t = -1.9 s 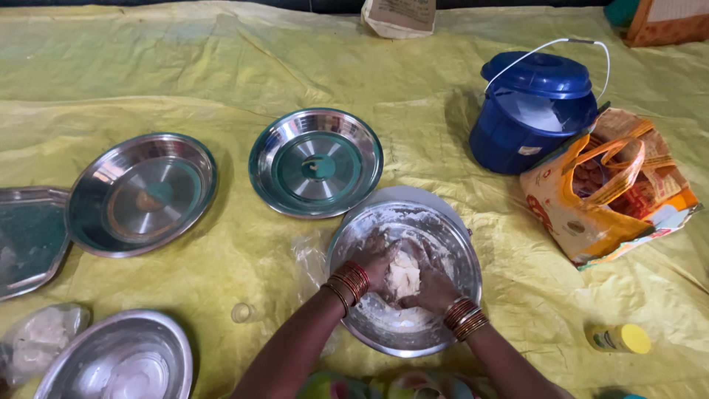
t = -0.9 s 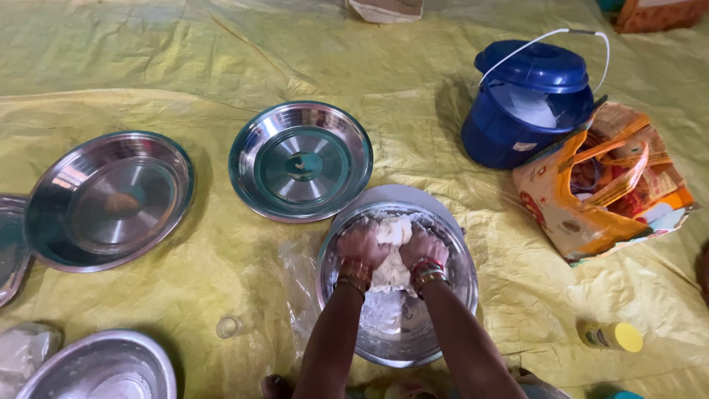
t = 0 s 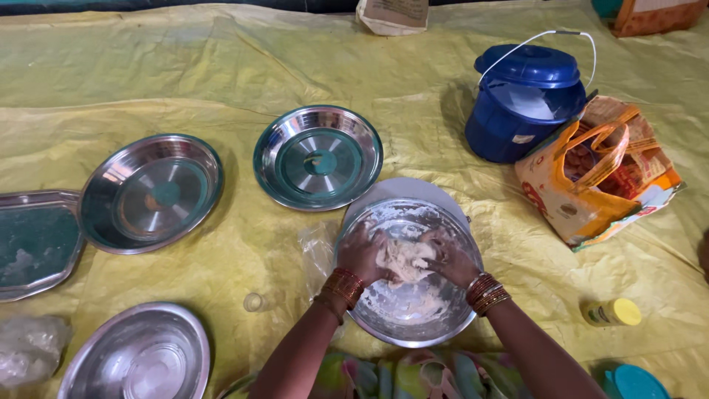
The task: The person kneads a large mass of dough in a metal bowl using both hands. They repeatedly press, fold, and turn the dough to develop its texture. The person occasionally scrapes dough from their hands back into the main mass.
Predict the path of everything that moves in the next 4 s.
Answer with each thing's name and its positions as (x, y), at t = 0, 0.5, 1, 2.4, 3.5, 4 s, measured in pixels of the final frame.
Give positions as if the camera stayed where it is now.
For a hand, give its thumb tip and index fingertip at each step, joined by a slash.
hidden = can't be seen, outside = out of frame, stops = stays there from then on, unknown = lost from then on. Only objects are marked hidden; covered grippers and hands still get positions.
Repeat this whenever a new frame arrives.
pale dough mass: (407, 260) (401, 250) (396, 242) (404, 255) (412, 258) (402, 246)
floury steel mixing bowl: (408, 273) (406, 270) (400, 274) (409, 273) (409, 254) (403, 255)
left hand: (394, 282)/(381, 236) (394, 264)/(387, 234) (395, 236)/(386, 224) (401, 268)/(392, 232) (402, 279)/(390, 221) (394, 258)/(392, 226)
right hand: (420, 266)/(434, 234) (401, 264)/(419, 243) (408, 232)/(418, 225) (410, 267)/(423, 238) (418, 273)/(428, 240) (402, 261)/(413, 229)

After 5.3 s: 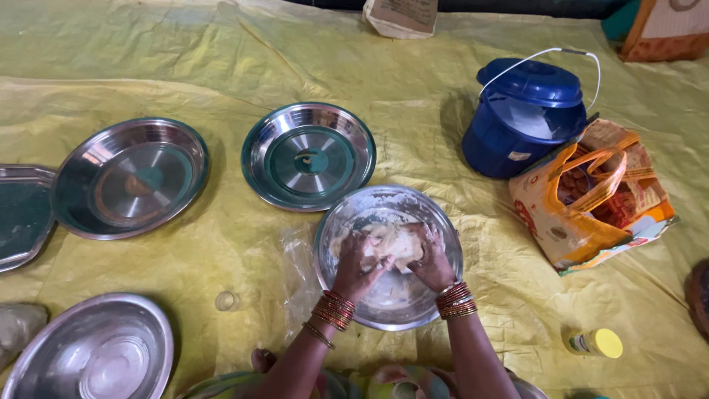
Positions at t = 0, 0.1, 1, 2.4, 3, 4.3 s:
pale dough mass: (392, 246) (387, 247) (376, 273) (388, 275) (389, 274) (378, 260)
left hand: (390, 261)/(373, 235) (379, 254)/(367, 232) (370, 284)/(366, 252) (374, 301)/(368, 248) (373, 297)/(370, 248) (364, 259)/(359, 236)
right hand: (404, 262)/(407, 231) (396, 270)/(405, 235) (344, 235)/(345, 229) (374, 220)/(359, 217) (416, 230)/(416, 225) (390, 279)/(402, 241)

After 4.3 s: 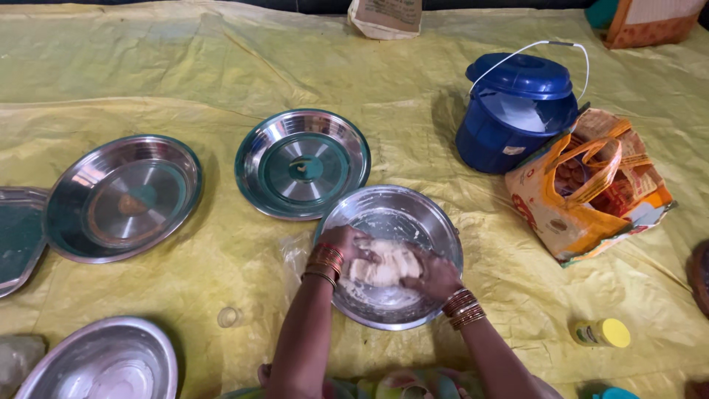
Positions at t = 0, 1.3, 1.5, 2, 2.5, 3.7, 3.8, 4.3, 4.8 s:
pale dough mass: (385, 264) (391, 227) (397, 238) (399, 233) (395, 238) (399, 243) (399, 248) (400, 260) (387, 265)
floury steel mixing bowl: (387, 258) (384, 252) (387, 263) (388, 260) (386, 264) (391, 268) (391, 272) (392, 287) (395, 296)
left hand: (372, 263)/(365, 240) (381, 234)/(385, 207) (360, 238)/(387, 214) (365, 240)/(368, 240) (381, 244)/(377, 215) (366, 247)/(379, 227) (364, 257)/(379, 231) (365, 277)/(379, 244) (356, 250)/(372, 247)
right hand: (399, 283)/(410, 243) (417, 224)/(427, 212) (439, 256)/(441, 246) (420, 285)/(422, 277) (380, 310)/(376, 292) (429, 296)/(425, 288) (431, 303)/(432, 298) (417, 309)/(415, 306) (390, 265)/(386, 251)

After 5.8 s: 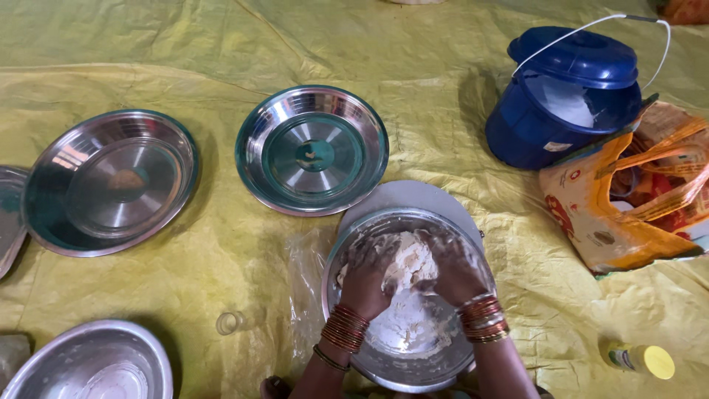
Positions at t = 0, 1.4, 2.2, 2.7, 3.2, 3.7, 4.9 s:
pale dough mass: (408, 262) (401, 252) (413, 260) (423, 268) (426, 269) (423, 267) (420, 266)
left hand: (393, 281)/(397, 239) (394, 274)/(377, 238) (395, 274)/(379, 240) (393, 274)/(387, 236) stops
right hand: (414, 290)/(419, 228) (409, 259)/(425, 219) (424, 305)/(433, 265) (387, 321)/(382, 301) (405, 362)/(397, 360) (438, 334)/(438, 326) (446, 331)/(442, 328)

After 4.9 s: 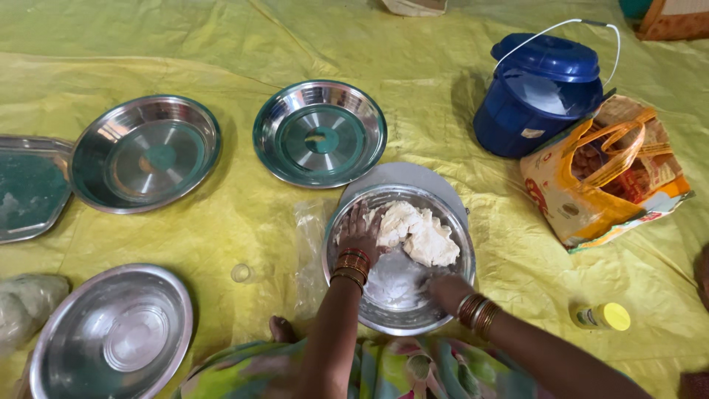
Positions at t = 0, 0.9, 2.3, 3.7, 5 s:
pale dough mass: (410, 232) (401, 226) (400, 226) (401, 223) (395, 231)
left hand: (389, 249)/(381, 209) (371, 227)/(370, 208) (393, 252)/(410, 215) (395, 238)/(392, 210) (412, 285)/(396, 231)
right hand: (432, 291)/(429, 291) (404, 239)/(395, 228) (401, 253)/(425, 213) (407, 232)/(418, 208) (398, 229)/(414, 203)

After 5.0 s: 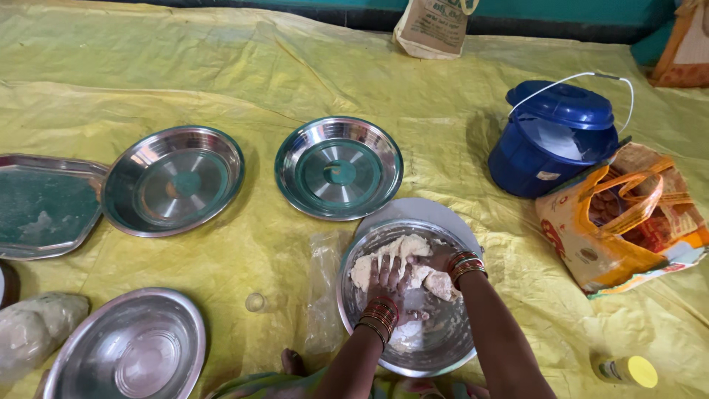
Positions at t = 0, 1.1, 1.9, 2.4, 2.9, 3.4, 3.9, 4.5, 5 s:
left hand: (422, 320)/(406, 263) (396, 324)/(407, 283) (409, 337)/(412, 298) (399, 333)/(413, 298) (396, 291)/(395, 256) (413, 295)/(395, 251) (412, 297)/(399, 251) (400, 297)/(391, 250) (392, 283)/(383, 241)
right hand: (409, 260)/(426, 233) (432, 244)/(438, 244) (434, 244)/(439, 243) (434, 243)/(439, 242) (432, 241)/(438, 245) (431, 244)/(439, 243) (432, 245)/(438, 246) (423, 294)/(423, 260) (389, 328)/(403, 281)

